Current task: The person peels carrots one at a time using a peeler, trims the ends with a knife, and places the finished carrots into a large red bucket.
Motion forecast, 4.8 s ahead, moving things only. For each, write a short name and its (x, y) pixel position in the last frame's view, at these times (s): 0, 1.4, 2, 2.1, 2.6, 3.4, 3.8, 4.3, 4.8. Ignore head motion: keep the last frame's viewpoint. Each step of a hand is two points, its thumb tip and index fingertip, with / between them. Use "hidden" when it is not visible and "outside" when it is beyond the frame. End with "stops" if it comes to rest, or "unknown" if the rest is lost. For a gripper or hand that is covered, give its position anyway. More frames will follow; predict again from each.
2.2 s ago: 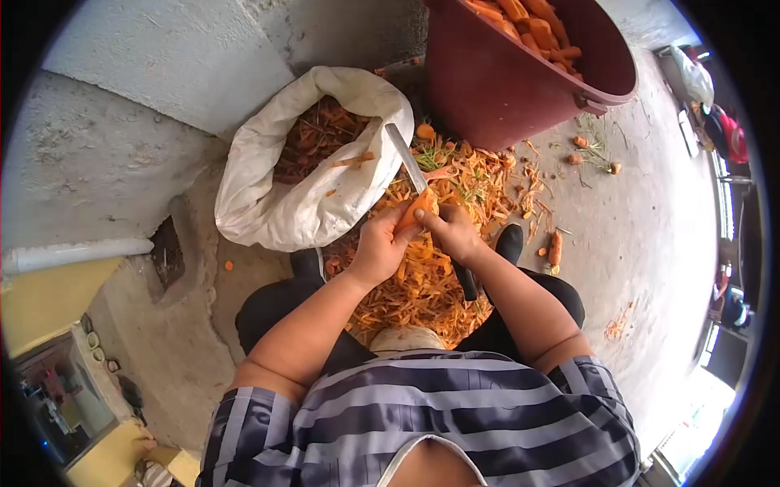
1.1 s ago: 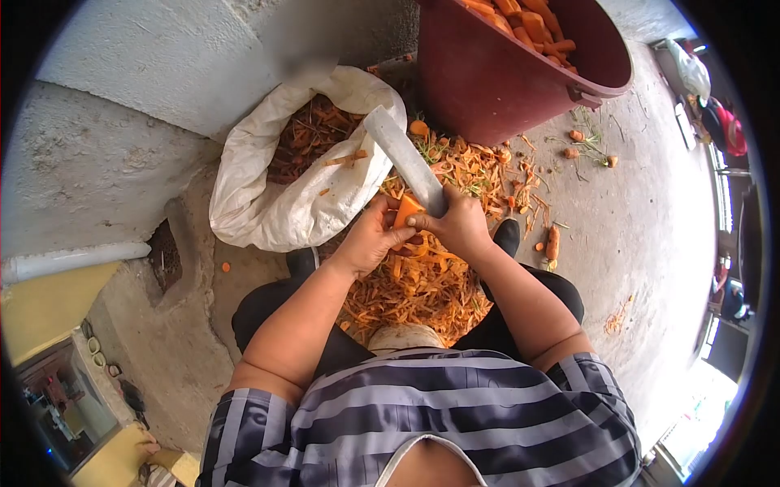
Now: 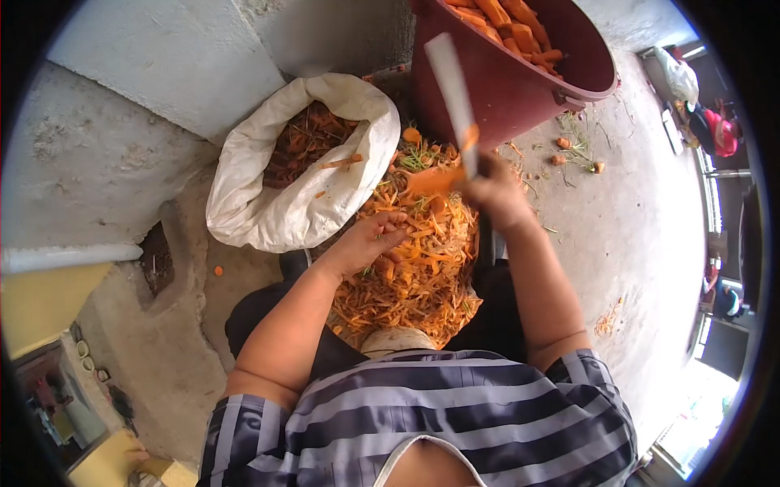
large black-handled knife: (468, 144) (417, 222) (433, 206) (441, 207) (604, 233) (535, 203) (398, 234) (406, 229) (422, 220)
thick carrot with green stems: (542, 246) (542, 246) (542, 246) (542, 246) (542, 246) (483, 167) (313, 196) (306, 201) (328, 205)
left hand: (407, 234)/(407, 224) (378, 261)/(371, 236) (382, 262)/(373, 238) (384, 258)/(376, 233) (398, 261)/(389, 240) (402, 236)/(376, 207) (326, 191)/(313, 186) (302, 188)/(306, 185) (336, 206)/(329, 193)
right hand: (456, 180)/(460, 162) (403, 183)/(415, 171) (403, 244)/(406, 254) (437, 222)/(431, 232) (592, 246)/(588, 254) (575, 246)/(569, 250) (446, 282)/(435, 284) (439, 246)/(437, 248) (434, 192)/(437, 183)

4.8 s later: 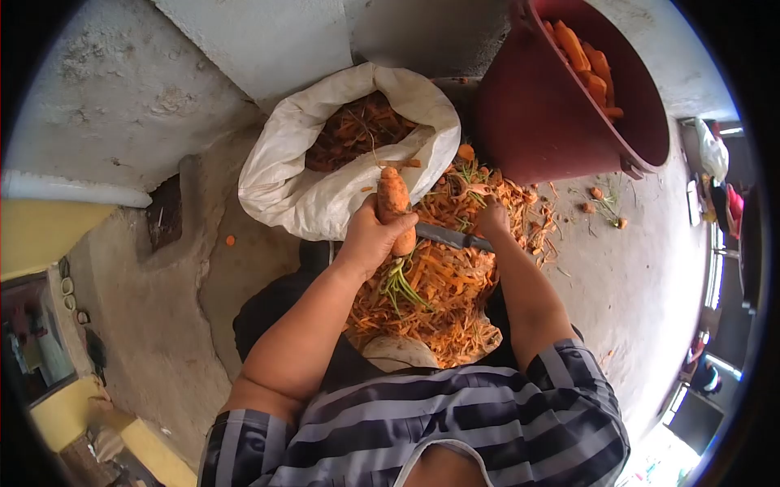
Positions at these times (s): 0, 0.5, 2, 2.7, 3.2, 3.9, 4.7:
thick carrot with green stems: (396, 211) (410, 209) (454, 236) (451, 256) (458, 259) (462, 259) (467, 261)
orange-brown Y-shaped peeler: (479, 190) (479, 198) (538, 229) (519, 253) (550, 223) (563, 217) (538, 245)
left hand: (415, 217)/(402, 199) (427, 230)/(405, 203) (454, 224)/(471, 239) (451, 237)/(464, 254) (464, 242)/(472, 257) (465, 242)/(473, 256) (472, 241)/(481, 258)
right hand: (481, 217)/(485, 208) (475, 212)/(479, 196) (555, 210)/(547, 210) (519, 224)/(523, 229) (565, 201)/(564, 212) (583, 204)/(580, 211) (558, 210)/(554, 216)

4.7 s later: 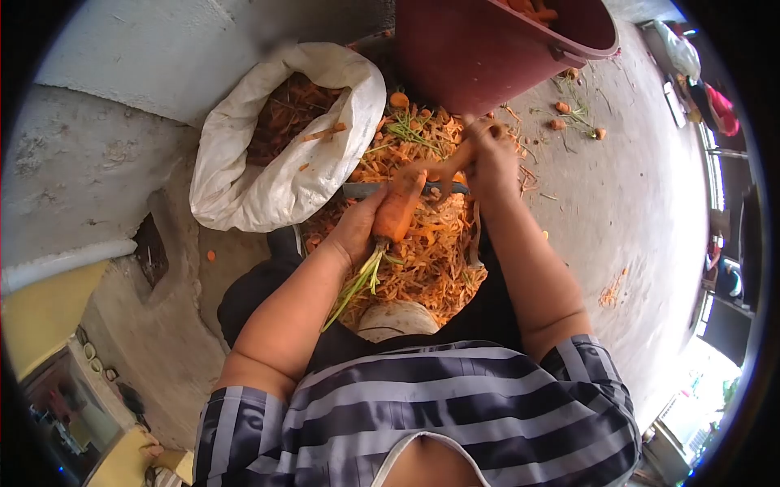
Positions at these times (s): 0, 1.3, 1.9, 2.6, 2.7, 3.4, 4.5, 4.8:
thick carrot with green stems: (399, 206) (401, 213) (400, 213) (406, 220) (410, 220) (407, 211) (418, 397) (416, 398)
orange-brown Y-shaped peeler: (453, 163) (417, 200) (416, 204) (430, 186) (466, 150) (501, 141) (559, 284) (520, 305)
left hand: (384, 182)/(407, 197) (386, 188)/(409, 201) (386, 189)/(408, 200) (398, 192)/(417, 207) (401, 198)/(419, 214) (397, 186)/(424, 206) (414, 394)/(440, 382) (411, 398)/(432, 376)
right hand: (468, 117)/(471, 127) (412, 159)/(421, 165) (407, 165)/(419, 173) (438, 140)/(442, 146) (475, 115)/(476, 122) (514, 115)/(517, 120) (618, 255)/(607, 252) (587, 276)/(578, 271)

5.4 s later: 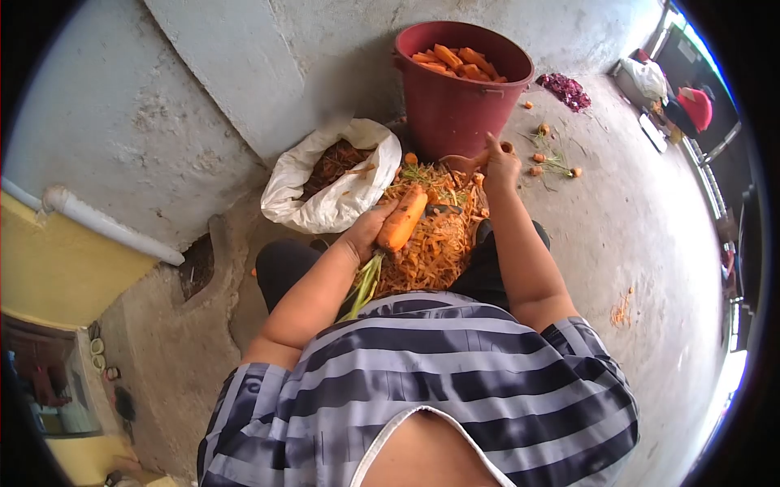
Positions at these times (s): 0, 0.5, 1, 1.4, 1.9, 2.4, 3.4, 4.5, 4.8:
orange-brown Y-shaped peeler: (475, 162) (463, 169) (409, 208) (401, 205) (418, 192) (403, 209) (431, 184) (415, 191) (458, 157)
right hand: (483, 133)/(486, 142) (474, 145)/(476, 154) (411, 172)/(415, 178) (403, 175)/(413, 178) (438, 161)/(442, 173) (410, 178)/(415, 187) (447, 159)/(453, 164) (425, 166)/(431, 173) (472, 139)/(474, 148)

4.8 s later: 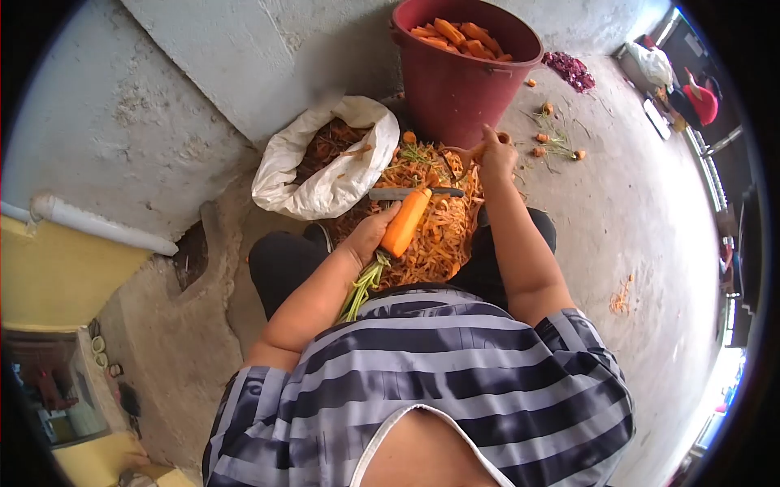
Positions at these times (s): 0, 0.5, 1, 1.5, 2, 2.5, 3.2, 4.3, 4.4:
large black-handled knife: (409, 194) (409, 194) (409, 194) (409, 194) (413, 178) (414, 146) (410, 150) stops
thick carrot with green stems: (406, 222) (404, 222) (389, 200) (367, 151) (370, 152) (383, 156) (397, 156) stops
orange-brown Y-shaped peeler: (473, 155) (459, 149) (452, 148) (417, 195) (405, 212) stops
left hand: (397, 200)/(414, 218) (396, 200)/(412, 220) (377, 178)/(393, 194) (371, 147)/(369, 138) (379, 159)/(377, 147) (391, 161)/(388, 147) (403, 161)/(398, 146) (411, 162)/(406, 151) (415, 159)/(411, 146)
right hand: (482, 126)/(484, 136) (467, 120)/(470, 130) (454, 123)/(458, 134) (433, 187)/(436, 179) (435, 173)/(435, 171) (413, 156)/(417, 146) (400, 160)/(415, 148) (405, 162)/(412, 148) (407, 163)/(412, 145)

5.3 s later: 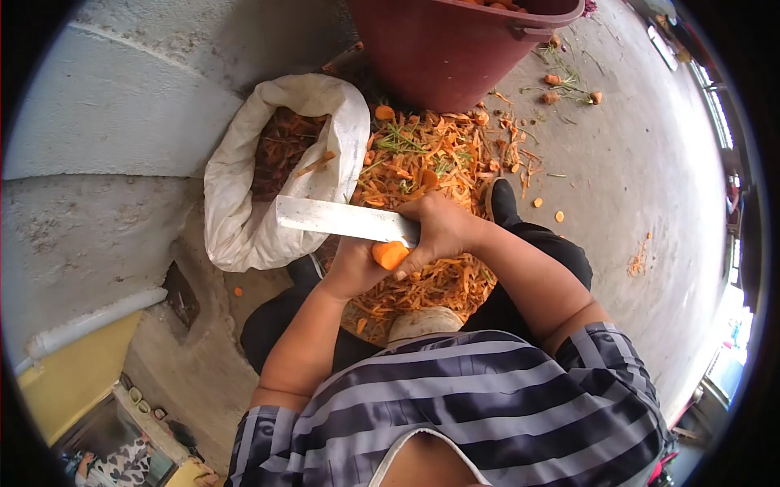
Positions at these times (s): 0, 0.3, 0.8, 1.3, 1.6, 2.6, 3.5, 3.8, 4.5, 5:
large black-handled knife: (384, 226) (375, 229) (400, 177) (316, 224) (307, 234) (339, 219) (305, 242) (364, 269) (447, 423) (423, 323)
thick carrot with green stems: (389, 253) (383, 250) (330, 209) (343, 224) (339, 214) (370, 231) (368, 224) (361, 217) outside hidden
left hand: (408, 257)/(402, 231) (399, 256)/(393, 232) (321, 194)/(332, 190) (326, 198)/(349, 198) (328, 202)/(344, 200) (378, 237)/(362, 215) (370, 232)/(355, 226) (368, 237)/(354, 216) (319, 278)/(305, 252) (316, 299)/(300, 277)
right hand: (406, 274)/(407, 228) (394, 272)/(403, 241) (394, 185)/(419, 179) (358, 245)/(385, 214) (356, 244)/(384, 222) (382, 257)/(398, 211) (372, 235)/(395, 225) (385, 192)/(399, 219) outside/(449, 8) (434, 242)/(440, 249)

